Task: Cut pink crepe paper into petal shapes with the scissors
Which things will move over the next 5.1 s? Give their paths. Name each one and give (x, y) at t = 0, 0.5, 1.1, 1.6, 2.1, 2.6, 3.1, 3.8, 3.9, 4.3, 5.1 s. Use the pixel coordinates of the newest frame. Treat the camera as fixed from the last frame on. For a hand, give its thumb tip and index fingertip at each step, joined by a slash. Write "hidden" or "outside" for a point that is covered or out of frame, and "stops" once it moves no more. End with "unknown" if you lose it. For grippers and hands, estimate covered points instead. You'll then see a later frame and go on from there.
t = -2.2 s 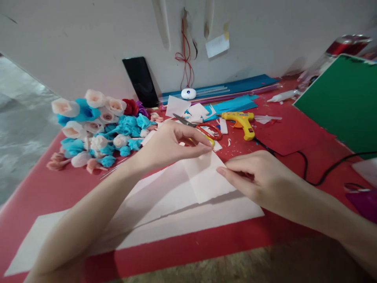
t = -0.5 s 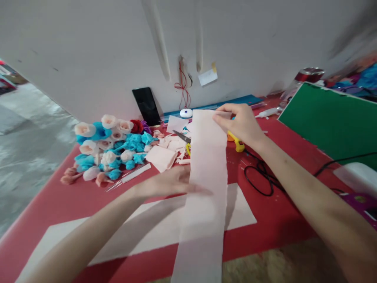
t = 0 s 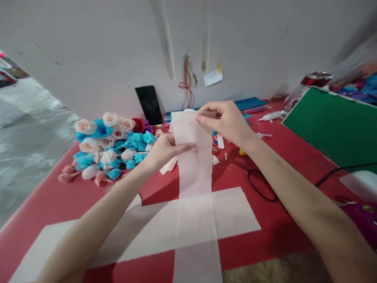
pale pink crepe paper strip: (196, 177) (193, 167) (198, 163) (198, 163) (198, 174) (201, 185) (195, 186) (194, 187) (194, 187) (198, 179) (202, 168)
left hand: (196, 145)/(189, 150) (190, 145)/(184, 153) (191, 151)/(182, 162) (191, 149)/(189, 146) (189, 151)/(198, 148) (191, 156)/(197, 150) (189, 151)/(196, 149) (194, 158)/(200, 151) (195, 156)/(198, 153) (180, 135)/(183, 133) (204, 161)/(201, 165)
right hand: (198, 118)/(198, 121) (205, 146)/(200, 142) (213, 146)/(204, 144) (216, 143)/(209, 146) (220, 147)/(208, 147) (225, 148)/(210, 149) (216, 148)/(209, 157) (205, 158)/(209, 160) (206, 157)/(209, 162) (213, 148)/(215, 152) (221, 134)/(225, 137)

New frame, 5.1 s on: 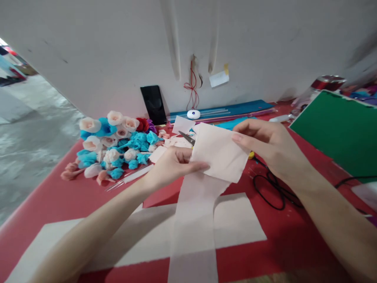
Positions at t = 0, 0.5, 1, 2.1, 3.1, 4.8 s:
pale pink crepe paper strip: (207, 173) (208, 173) (211, 174) (211, 175) (211, 177) (197, 189)
left hand: (210, 165)/(207, 169) (209, 168)/(205, 174) (207, 172)/(202, 177) (208, 171)/(204, 177) (206, 173)/(203, 177) (199, 157)/(194, 163)
right hand: (230, 138)/(233, 141) (227, 142)/(222, 144) (231, 141)/(225, 145) (234, 142)/(232, 149) (232, 146)/(235, 151) (225, 169)/(233, 176)

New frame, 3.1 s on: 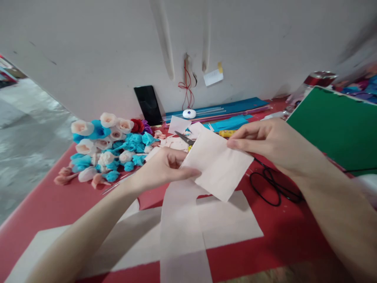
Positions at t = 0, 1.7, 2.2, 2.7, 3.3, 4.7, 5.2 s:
pale pink crepe paper strip: (205, 176) (191, 189) (189, 192) (189, 186) (201, 209) (205, 201) (202, 214)
left hand: (201, 172)/(198, 177) (193, 157)/(188, 163) (198, 164)/(200, 167) (189, 154)/(188, 161) (196, 188)/(209, 191) (187, 180)/(187, 191) (208, 196)/(209, 205)
right hand: (225, 145)/(228, 149) (218, 168)/(227, 174) (215, 176)/(212, 184) (234, 163)/(240, 175) (218, 185)/(225, 201) (230, 187)/(250, 195) (220, 196)/(234, 203)

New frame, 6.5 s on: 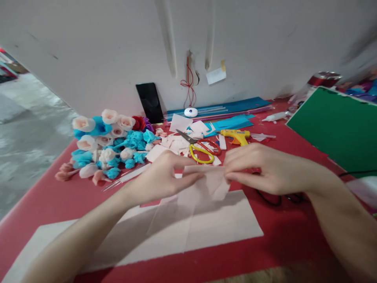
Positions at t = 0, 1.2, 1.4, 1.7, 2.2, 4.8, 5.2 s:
pale pink crepe paper strip: (200, 190) (199, 152) (202, 152) (204, 148) (209, 178) (199, 196) (199, 200)
left hand: (201, 173)/(197, 184) (196, 155)/(188, 165) (190, 154)/(189, 160) (184, 151)/(185, 154) (189, 151)/(201, 148) (197, 169)/(204, 169) (192, 169)/(205, 176)
right hand: (227, 178)/(240, 189) (213, 156)/(213, 154) (216, 154)/(214, 152) (221, 149)/(220, 152) (225, 149)/(217, 149) unknown

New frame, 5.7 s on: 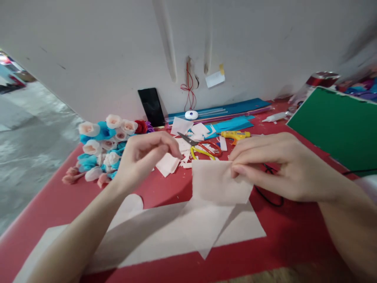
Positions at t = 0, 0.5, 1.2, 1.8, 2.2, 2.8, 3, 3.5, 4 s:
pale pink crepe paper strip: (215, 193) (210, 175) (207, 153) (211, 149) (212, 147) (220, 176) (215, 204) (208, 192) (204, 200)
left hand: (175, 150)/(185, 157) (213, 177)/(203, 187) (200, 159)/(196, 170) (194, 153)/(191, 168) (194, 159)/(196, 167) (195, 159)/(204, 156) (192, 158)/(205, 161) (194, 167)/(205, 170) (192, 171)/(206, 175)
right hand: (235, 167)/(239, 183) (234, 150)/(236, 166) (218, 168)/(215, 161) (226, 165)/(218, 153) (228, 164)/(214, 147) (231, 153)/(221, 154) (233, 164)/(224, 159) (227, 156)/(226, 172) (230, 174)/(242, 192)

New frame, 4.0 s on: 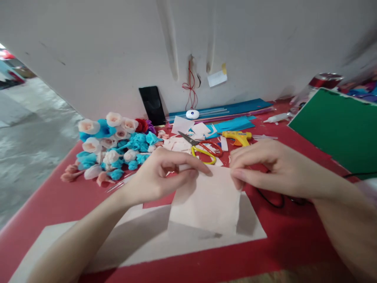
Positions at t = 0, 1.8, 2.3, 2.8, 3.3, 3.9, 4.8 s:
pale pink crepe paper strip: (206, 200) (219, 166) (213, 154) (214, 145) (212, 144) (211, 141) (214, 201)
left hand: (194, 170)/(208, 175) (212, 172)/(205, 178) (207, 165)/(203, 167) (191, 145)/(184, 172) (198, 154)/(194, 164) (201, 158)/(197, 166) (204, 160)/(205, 161)
right hand: (234, 175)/(245, 193) (231, 138)/(235, 148) (225, 162)/(216, 158) (227, 159)/(216, 151) (229, 163)/(215, 149) (228, 159)/(214, 145) (233, 168)/(222, 164)

